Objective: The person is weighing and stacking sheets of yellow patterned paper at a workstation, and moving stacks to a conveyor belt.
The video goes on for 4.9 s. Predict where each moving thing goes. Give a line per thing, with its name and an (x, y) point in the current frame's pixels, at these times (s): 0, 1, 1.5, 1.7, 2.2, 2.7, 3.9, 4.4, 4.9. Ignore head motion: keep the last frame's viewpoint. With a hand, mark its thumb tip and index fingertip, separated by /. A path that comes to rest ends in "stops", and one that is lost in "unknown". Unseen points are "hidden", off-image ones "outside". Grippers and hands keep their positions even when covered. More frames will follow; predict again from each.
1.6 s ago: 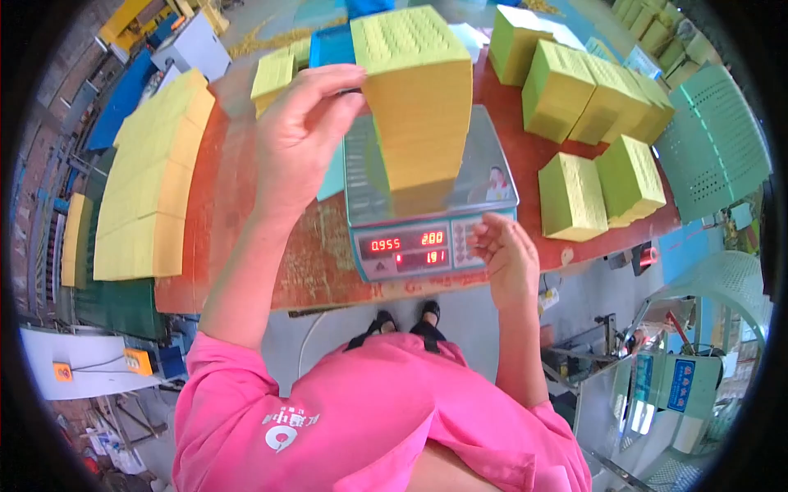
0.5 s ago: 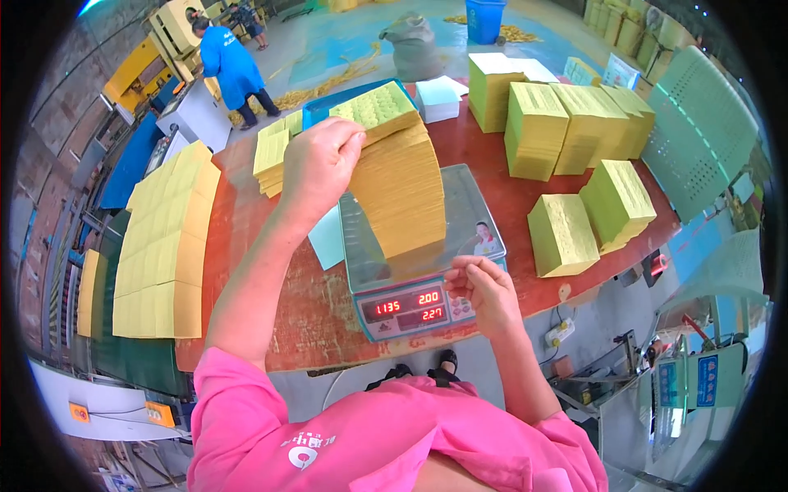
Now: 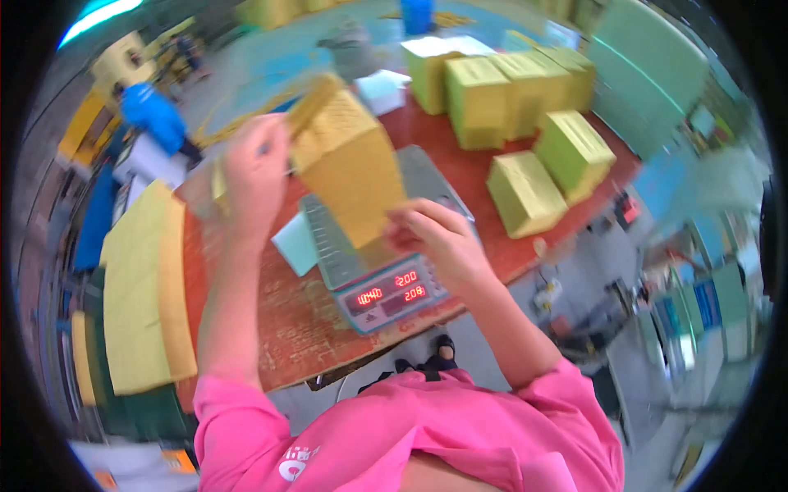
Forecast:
thin sheaf of yellow paper: (314, 105) (585, 134) (578, 134) (579, 136) (581, 135) (581, 135) (581, 135) (581, 135) hidden
thin sheaf of yellow paper: hidden hidden hidden hidden hidden hidden (326, 109) (439, 142) (586, 130)
left hand: (286, 129)/(284, 119) (562, 136)/(559, 144) (560, 133)/(558, 143) (563, 142)/(559, 151) (584, 155)/(579, 169) (404, 312)/(414, 330) (328, 150)/(324, 143) (451, 219)/(458, 205) (554, 138)/(553, 148)
right hand: (410, 213)/(390, 218) (595, 139)/(596, 126) (586, 135)/(583, 129) (588, 139)/(586, 131) (595, 143)/(593, 134) (538, 158)/(528, 150) (445, 197)/(439, 192) (507, 154)/(461, 155) (597, 151)/(588, 138)

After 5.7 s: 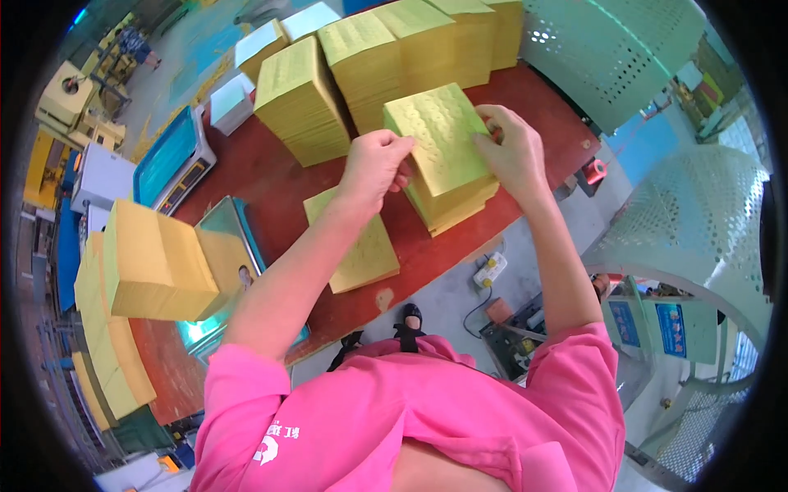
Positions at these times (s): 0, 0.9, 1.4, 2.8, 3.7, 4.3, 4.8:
tall stack of yellow paper: (158, 264) (158, 264) (168, 273) (221, 132) (261, 117) stops
left hand: (413, 138)/(407, 155) (161, 362)/(177, 362) (116, 272)/(140, 255) (175, 143)/(197, 134) (232, 120)/(255, 119) (151, 273)/(166, 254) (133, 397)/(131, 395)
right hand: (480, 138)/(483, 113) (231, 238)/(224, 228) (197, 231)/(201, 232) (269, 130)/(270, 140) (280, 174)/(288, 167) (197, 293)/(186, 285) (182, 413)/(181, 415)

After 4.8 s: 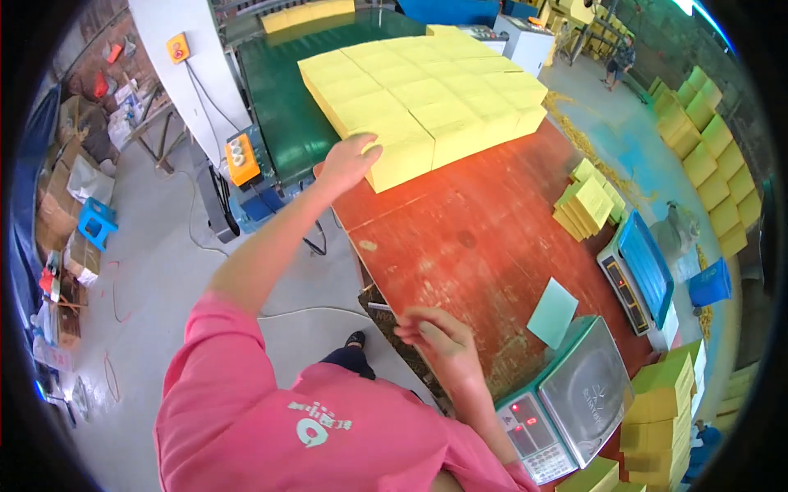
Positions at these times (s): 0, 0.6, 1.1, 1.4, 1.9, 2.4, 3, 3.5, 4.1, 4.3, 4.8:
block of yellow paper: (394, 153) (405, 172) (397, 286) (461, 325) (614, 386) (605, 389) stops
block of yellow paper: (456, 129) (456, 129) (456, 129) (456, 129) (456, 129) (456, 129) (451, 142) (446, 139) (445, 333) (435, 321) (426, 324)
left hand: (383, 153)/(376, 140) (400, 165)/(401, 147) (374, 313)/(407, 265) (431, 289)/(455, 293) (597, 355)/(612, 376) (480, 168)/(472, 152) (456, 156)/(456, 123) (465, 145)/(457, 112) (401, 340)/(460, 314) (390, 316)/(397, 267) (401, 324)/(404, 309)
right hand: (423, 327)/(411, 314) (389, 248)/(378, 239) (370, 327)/(373, 306) (454, 405)/(472, 376) (620, 412)/(634, 402) (605, 415)/(631, 393) (484, 294)/(496, 275) (468, 291)/(479, 272) (471, 323)/(488, 302) (460, 325)/(473, 307) (446, 330)/(464, 317)

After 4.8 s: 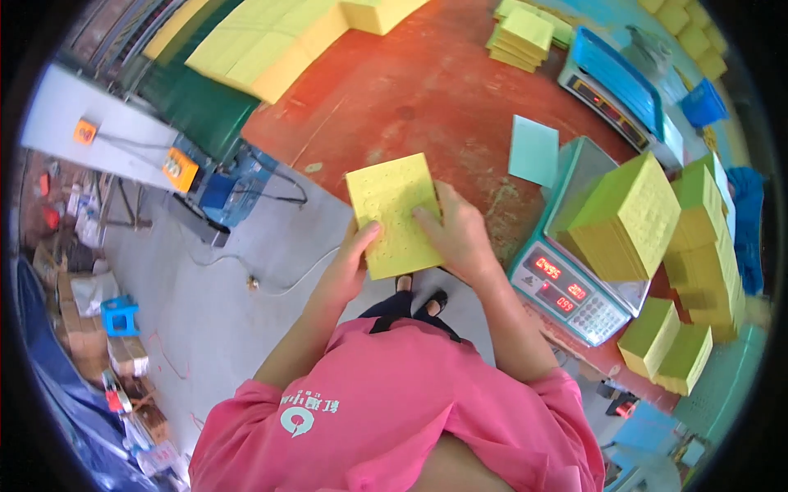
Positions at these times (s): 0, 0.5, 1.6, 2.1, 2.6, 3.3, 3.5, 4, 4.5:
block of yellow paper: (396, 215) (391, 217) (680, 200) (679, 189) (679, 193) (667, 194) (670, 203) (654, 207) (654, 207)
left hand: (371, 227)/(375, 211) (341, 211)/(366, 205) (695, 153)/(665, 154) (682, 135)/(661, 142) (683, 143)/(660, 146) (618, 164)/(620, 162) (621, 174)/(625, 170) (511, 149)/(526, 147) (504, 194)/(521, 203)
right hand: (418, 211)/(433, 191) (439, 240)/(450, 227) (677, 228)/(662, 215) (679, 227)/(663, 215) (674, 229)/(662, 215) (674, 237)/(664, 217) (676, 240)/(664, 217) (628, 325)/(625, 309) (629, 331)/(628, 319)

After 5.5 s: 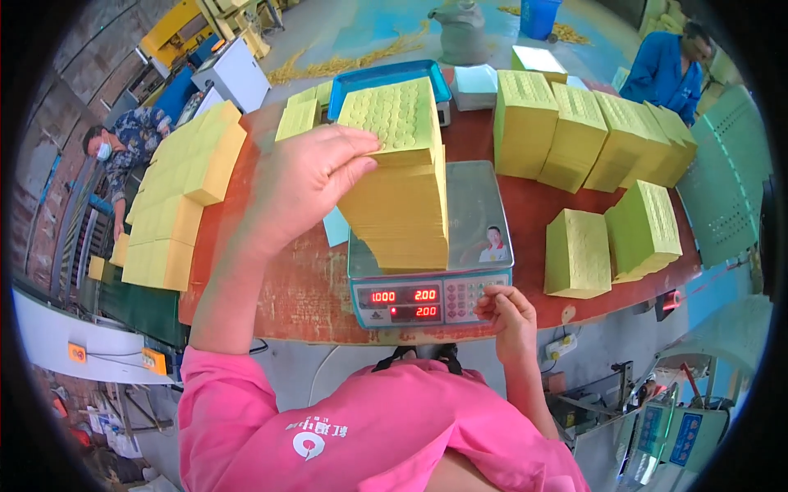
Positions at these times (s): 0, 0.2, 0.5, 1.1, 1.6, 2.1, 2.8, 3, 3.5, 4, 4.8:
thin sheaf of yellow paper: (389, 121) (379, 117) (460, 256) (655, 246) (670, 217) (661, 215) stops
thin sheaf of yellow paper: hidden hidden hidden hidden hidden hidden hidden hidden (389, 146) (390, 138) (536, 189)
left hand: (362, 173)/(369, 145) (348, 168)/(359, 149) (399, 333)/(412, 308) (606, 236)/(603, 239) (641, 210)/(636, 220) (659, 314)/(644, 311) (309, 248)/(315, 226) (341, 219)/(332, 183) (374, 201)/(373, 168) (367, 185)/(377, 165) (522, 269)/(504, 195)
right hand: (499, 297)/(488, 291) (494, 296)/(482, 289) (507, 312)/(473, 266) (650, 261)/(653, 239) (663, 219)/(662, 209) (688, 246)/(689, 229) (533, 259)/(525, 250) (522, 265)/(513, 255) (501, 266)/(495, 258) (497, 265)/(491, 257) (570, 224)/(560, 189)

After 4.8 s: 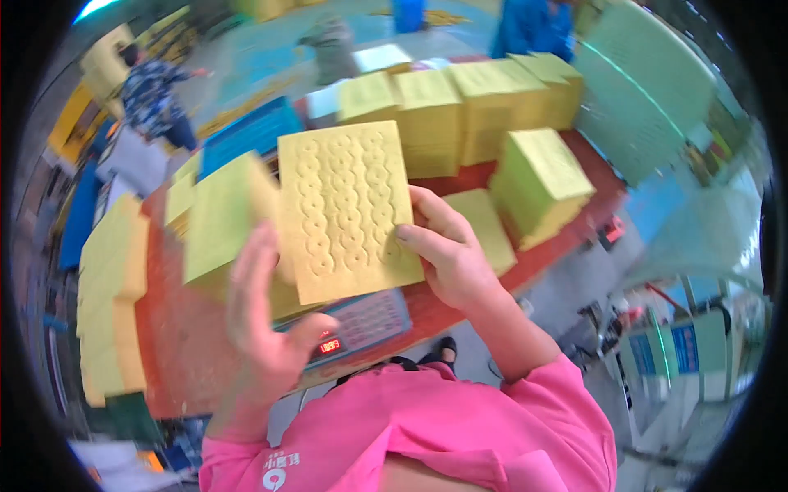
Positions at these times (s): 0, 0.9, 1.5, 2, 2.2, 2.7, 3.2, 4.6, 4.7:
thin sheaf of yellow paper: (348, 209) (561, 160) stops
left hand: (339, 301)/(292, 237) (538, 167)/(533, 186) (563, 208)/(552, 220) (397, 371)/(393, 386) (331, 384)/(333, 400) (219, 337)/(212, 331) (513, 264)/(521, 258) (556, 271)/(559, 250) (541, 274)/(539, 262)
right hand: (405, 228)/(391, 193) (571, 167)/(568, 157) (592, 175)/(590, 164) (541, 209)/(527, 194) (471, 236)/(454, 228) (387, 292)/(373, 285) (475, 317)/(470, 309) (585, 240)/(564, 229) (574, 253)/(558, 232)

